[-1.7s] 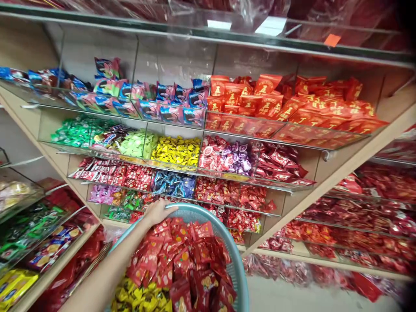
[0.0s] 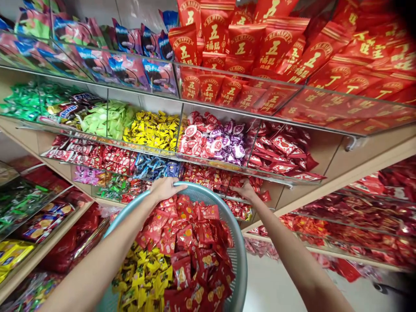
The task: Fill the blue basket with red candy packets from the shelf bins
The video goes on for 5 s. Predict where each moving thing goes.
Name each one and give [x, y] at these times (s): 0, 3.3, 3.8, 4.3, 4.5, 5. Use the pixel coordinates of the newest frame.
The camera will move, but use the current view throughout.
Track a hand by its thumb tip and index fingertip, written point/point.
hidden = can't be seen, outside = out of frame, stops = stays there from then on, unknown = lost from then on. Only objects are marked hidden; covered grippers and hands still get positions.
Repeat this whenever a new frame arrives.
blue plastic basket: [174, 256] [178, 249] [176, 246] [176, 248] [176, 248] [180, 254]

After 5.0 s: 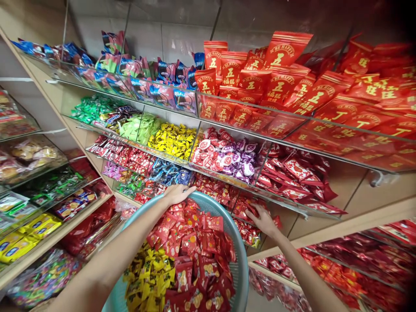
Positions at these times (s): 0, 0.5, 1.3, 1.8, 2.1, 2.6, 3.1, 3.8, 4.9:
red candy packet: hidden hidden hidden hidden hidden [249, 226] [210, 206] [210, 214] hidden
right hand: [249, 212]/[249, 204] [259, 203]/[258, 200] [257, 207]/[254, 204] [245, 213]/[244, 199] [250, 207]/[252, 199] [246, 229]/[248, 213] [209, 212]/[210, 195] [207, 216]/[210, 213] [238, 208]/[237, 213]

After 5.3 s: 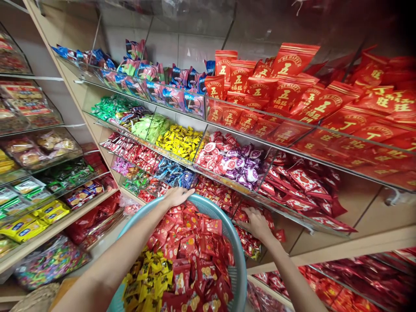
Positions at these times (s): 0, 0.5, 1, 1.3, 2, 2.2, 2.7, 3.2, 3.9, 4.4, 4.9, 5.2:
blue plastic basket: [177, 262] [177, 262] [176, 263] [173, 263] [178, 251] [176, 252] [176, 253] [176, 255] [178, 261] [177, 260] [177, 256] [179, 256]
red candy packet: hidden hidden [246, 218] [251, 221] [197, 196] [196, 196] [193, 197] [195, 192] [197, 192] [195, 194] [199, 197] [205, 205]
right hand: [240, 218]/[242, 209] [242, 221]/[244, 213] [247, 217]/[247, 218] [261, 225]/[260, 223] [203, 192]/[204, 195] [202, 194]/[202, 196] [200, 192]/[199, 196] [203, 191]/[201, 194] [201, 197]/[203, 202] [200, 188]/[195, 198] [203, 192]/[200, 201] [210, 202]/[205, 204]

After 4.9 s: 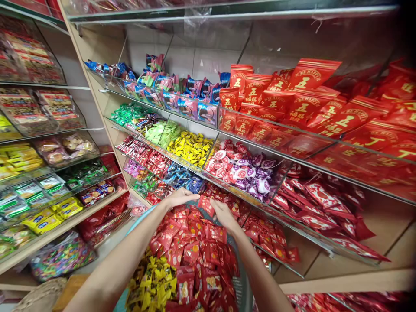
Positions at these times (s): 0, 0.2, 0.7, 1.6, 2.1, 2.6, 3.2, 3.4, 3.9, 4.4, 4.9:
blue plastic basket: [182, 264] [184, 264] [184, 265] [182, 266] [183, 268] [185, 269] [185, 272] [184, 274] [184, 274] [185, 269] [184, 270]
red candy packet: [207, 205] [213, 213] hidden hidden hidden hidden hidden hidden hidden hidden hidden
red candy packet: hidden hidden hidden hidden hidden hidden hidden hidden hidden [270, 242] [208, 242]
right hand: [211, 200]/[208, 208] [219, 210]/[213, 212] [214, 219]/[208, 216] [259, 227]/[266, 228] [251, 229]/[256, 218] unknown

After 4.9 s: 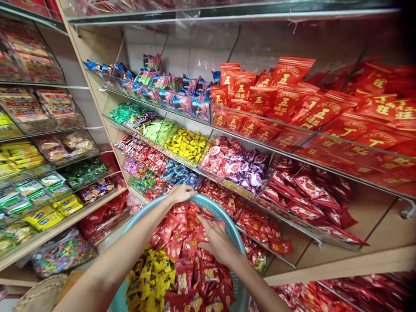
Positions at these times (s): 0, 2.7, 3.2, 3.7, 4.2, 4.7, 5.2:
blue plastic basket: [180, 261] [180, 262] [176, 254] [170, 254] [183, 258] stops
red candy packet: hidden hidden hidden [201, 221] [209, 219] [215, 230] [200, 203]
left hand: [197, 191]/[194, 196] [196, 195]/[186, 201] [194, 191]/[185, 196] [190, 195]/[182, 199] [198, 195]/[188, 200] stops

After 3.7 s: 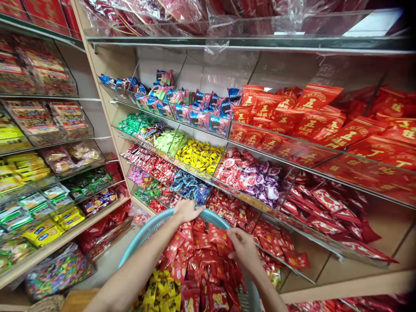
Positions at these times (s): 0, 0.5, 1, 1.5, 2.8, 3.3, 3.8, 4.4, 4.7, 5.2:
blue plastic basket: [187, 272] [202, 278] [196, 280] [197, 277] [193, 280] [193, 278] [191, 274] [193, 275] [193, 276] [193, 279]
red candy packet: [220, 236] [227, 234] [234, 245] [216, 216] hidden hidden hidden hidden hidden hidden
bunch of red candy packets: hidden hidden hidden hidden hidden hidden hidden [271, 230] [278, 253] [232, 250]
right hand: [229, 231]/[226, 233] [226, 224]/[228, 233] [234, 233]/[233, 235] [215, 215]/[213, 211] [262, 231]/[263, 220] [256, 236]/[258, 222] [259, 226]/[259, 216] [269, 221]/[269, 217] [279, 247]/[272, 238] [231, 247]/[225, 240]

